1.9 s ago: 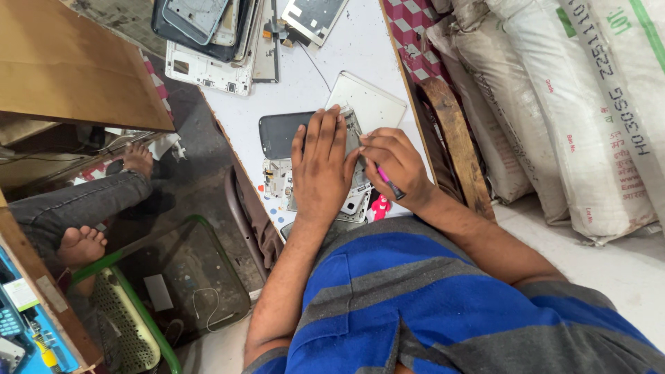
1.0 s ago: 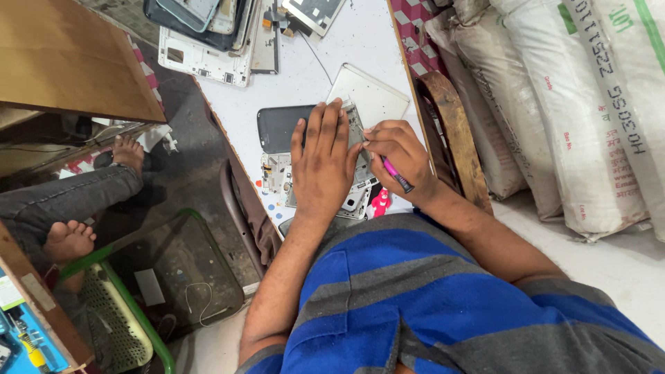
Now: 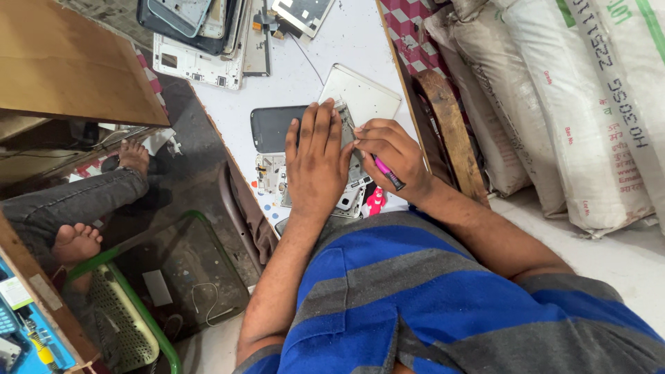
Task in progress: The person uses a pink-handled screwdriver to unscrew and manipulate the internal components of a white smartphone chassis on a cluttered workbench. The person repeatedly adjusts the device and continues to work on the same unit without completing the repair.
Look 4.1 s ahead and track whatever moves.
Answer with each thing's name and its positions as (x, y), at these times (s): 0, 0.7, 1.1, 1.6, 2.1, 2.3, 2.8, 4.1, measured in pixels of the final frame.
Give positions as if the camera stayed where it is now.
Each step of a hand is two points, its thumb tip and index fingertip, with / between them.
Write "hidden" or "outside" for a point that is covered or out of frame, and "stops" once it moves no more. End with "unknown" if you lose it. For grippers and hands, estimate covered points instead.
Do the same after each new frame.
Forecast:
pink-handled screwdriver: (378, 163) (378, 160) (378, 155) (381, 165) (378, 172) (376, 176) (377, 176) (373, 172)
smartphone chassis with grey metal plate: (347, 135) (346, 133) (343, 131) (352, 150) (349, 143) (350, 149) (351, 155) (342, 134)
left hand: (352, 144)/(335, 111) (351, 142)/(332, 110) (351, 140)/(330, 107) (346, 149)/(328, 116) (351, 149)/(331, 115) (354, 153)/(332, 121) (340, 152)/(331, 124) (330, 144)/(325, 116)
right hand: (364, 152)/(359, 143) (364, 150)/(358, 142) (366, 145)/(358, 136) (362, 153)/(357, 152) (373, 164)/(366, 163) (366, 166)/(362, 164) (368, 162)/(360, 163) (363, 158)/(356, 152)

